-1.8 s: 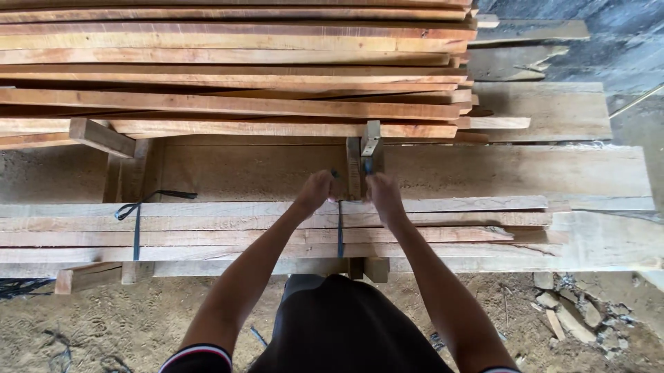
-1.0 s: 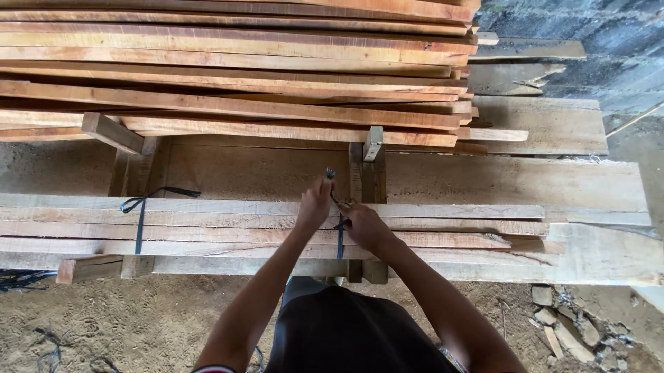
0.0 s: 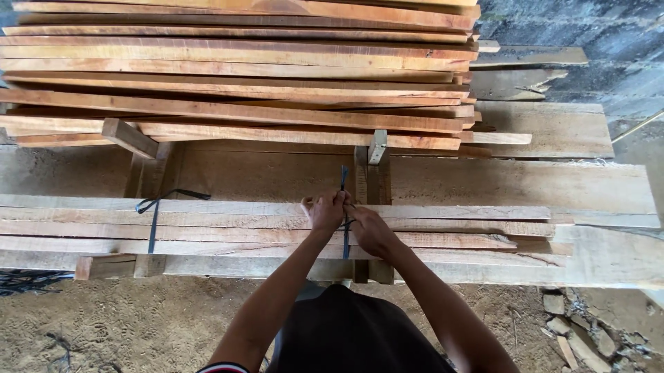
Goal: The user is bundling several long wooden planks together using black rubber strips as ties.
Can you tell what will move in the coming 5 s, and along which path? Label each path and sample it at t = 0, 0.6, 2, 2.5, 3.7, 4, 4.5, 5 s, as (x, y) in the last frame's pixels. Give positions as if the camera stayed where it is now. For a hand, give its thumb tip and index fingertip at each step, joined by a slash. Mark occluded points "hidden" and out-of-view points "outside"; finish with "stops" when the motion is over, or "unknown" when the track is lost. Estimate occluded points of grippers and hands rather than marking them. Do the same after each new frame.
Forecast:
left hand: (345, 188)/(347, 200) (349, 208)/(345, 203) (347, 205)/(333, 202) (343, 207)/(331, 199) (341, 205)/(336, 196) (342, 208)/(342, 202) (340, 207)/(339, 205) (342, 208)/(339, 208)
right hand: (353, 219)/(343, 214) (348, 187)/(340, 147) (346, 211)/(346, 202) (344, 210)/(344, 201) (350, 202)/(349, 205) (348, 201)/(346, 204) (350, 201)/(350, 201) (351, 192)/(357, 192)

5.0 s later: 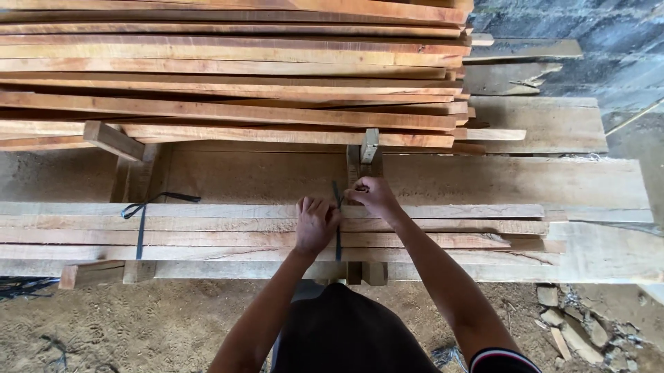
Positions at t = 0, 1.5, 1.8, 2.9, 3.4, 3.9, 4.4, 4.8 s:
bundle of long pale wooden planks: (247, 232) (247, 232) (247, 232) (250, 227) (225, 229) (223, 234) (229, 229) (241, 208)
left hand: (337, 211)/(334, 211) (337, 214)/(333, 222) (338, 216)/(333, 224) (211, 205)/(206, 201) (185, 219)/(175, 194) (182, 239)/(188, 219) (181, 240)/(195, 214) (180, 232)/(204, 183)
right hand: (345, 195)/(352, 194) (329, 180)/(340, 188) (330, 178)/(336, 188) (325, 196)/(330, 195) (326, 220)/(334, 197) (298, 271)/(307, 231) (331, 247)/(315, 222) (348, 224)/(331, 192)

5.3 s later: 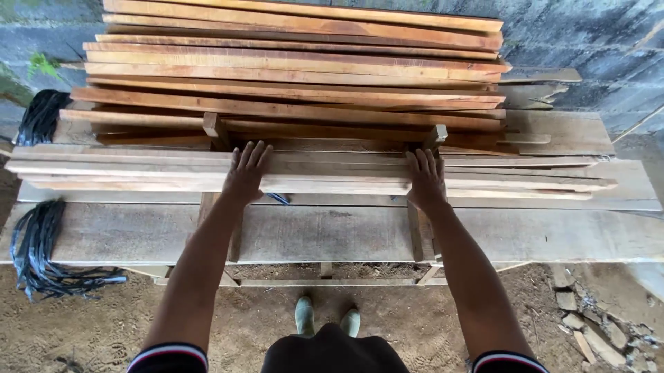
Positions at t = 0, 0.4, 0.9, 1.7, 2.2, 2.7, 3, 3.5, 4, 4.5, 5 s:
left hand: (257, 195)/(268, 146) (266, 192)/(269, 144) (294, 183)/(312, 150) (242, 186)/(244, 153) (249, 191)/(241, 157) (315, 190)/(300, 155) (391, 195)/(383, 157) (405, 189)/(398, 156) (440, 188)/(423, 161) (445, 187)/(427, 161) (445, 186)/(427, 162)
right hand: (412, 190)/(409, 151) (388, 195)/(402, 148) (364, 195)/(344, 155) (418, 189)/(423, 153) (410, 193)/(422, 159) (414, 193)/(422, 160) (413, 189)/(416, 162) (489, 189)/(496, 155) (489, 186)/(498, 159) (489, 184)/(500, 158) (503, 178)/(529, 158)

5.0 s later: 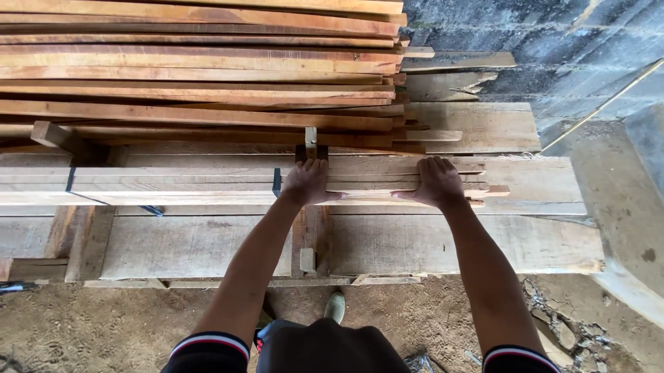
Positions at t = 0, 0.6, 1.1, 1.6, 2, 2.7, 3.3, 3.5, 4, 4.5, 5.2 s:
bundle of long pale wooden planks: (178, 186) (178, 187) (191, 186) (193, 185) (187, 185) (187, 180) (169, 194) (165, 194) (115, 195) (76, 208) (61, 208)
left hand: (339, 198)/(320, 172) (336, 198)/(325, 168) (214, 203)/(208, 164) (158, 204)/(131, 170) (160, 203)/(132, 172) (160, 202)/(136, 170) (106, 209)/(94, 176) (41, 206)/(17, 172) (9, 205)/outside outside outside
right hand: (395, 192)/(421, 170) (363, 198)/(375, 168) (311, 201)/(319, 168) (241, 204)/(254, 174) (237, 204)/(252, 175) (235, 203)/(249, 174) (174, 210)/(190, 180) (112, 207)/(133, 178) (50, 207)/(60, 177) (31, 214)/(46, 182) (3, 213)/(7, 177)

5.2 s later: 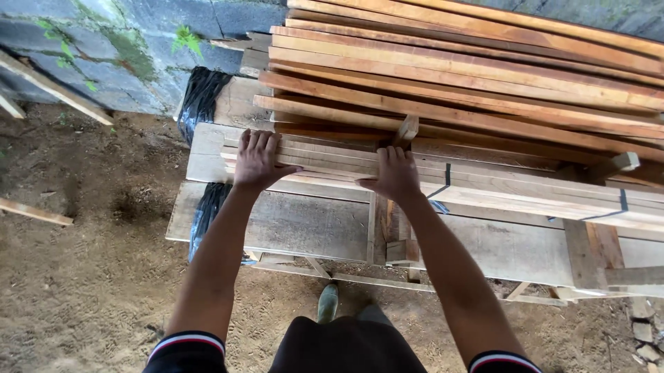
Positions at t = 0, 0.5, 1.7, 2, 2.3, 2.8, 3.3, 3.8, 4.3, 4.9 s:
bundle of long pale wooden planks: (524, 194) (525, 197) (508, 184) (515, 189) (517, 188) (497, 178) (508, 180) (523, 191) (531, 187) (532, 187)
left hand: (301, 172)/(280, 136) (294, 172)/(281, 134) (239, 139)/(252, 131) (237, 140)/(252, 137) (237, 140)/(251, 138) (234, 128)/(250, 122) (255, 127)/(250, 132) (376, 176)/(365, 147) (383, 185)/(384, 149) (396, 183)/(388, 150)
right hand: (363, 187)/(383, 155) (359, 185)/(380, 161) (283, 170)/(305, 143) (281, 171)/(306, 141) (283, 169)/(307, 146) (284, 164)/(306, 143) (313, 172)/(315, 141) (378, 184)/(379, 153) (484, 202)/(495, 170) (487, 200)/(498, 171)

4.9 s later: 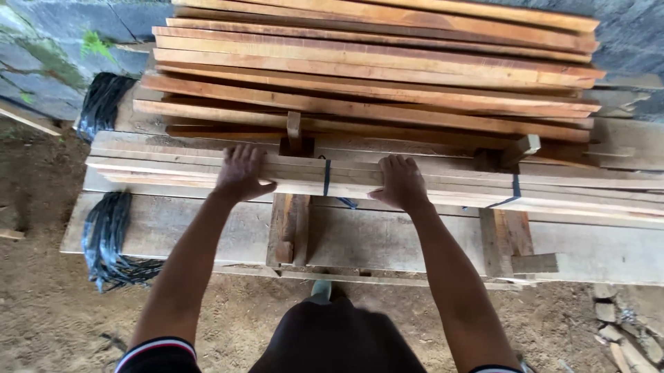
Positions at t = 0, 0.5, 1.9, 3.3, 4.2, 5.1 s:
bundle of long pale wooden planks: (413, 183) (413, 178) (411, 214) (406, 185) (400, 188) (402, 192)
left hand: (277, 189)/(262, 156) (356, 197)/(348, 163) (366, 226)/(355, 199) (397, 193)/(402, 169) (335, 205)/(364, 174) (338, 194)/(363, 174)
right hand: (376, 199)/(382, 168) (382, 198)/(387, 165) (440, 235)/(454, 209) (405, 193)/(413, 167) (460, 217)/(459, 181) (481, 224)/(463, 184)

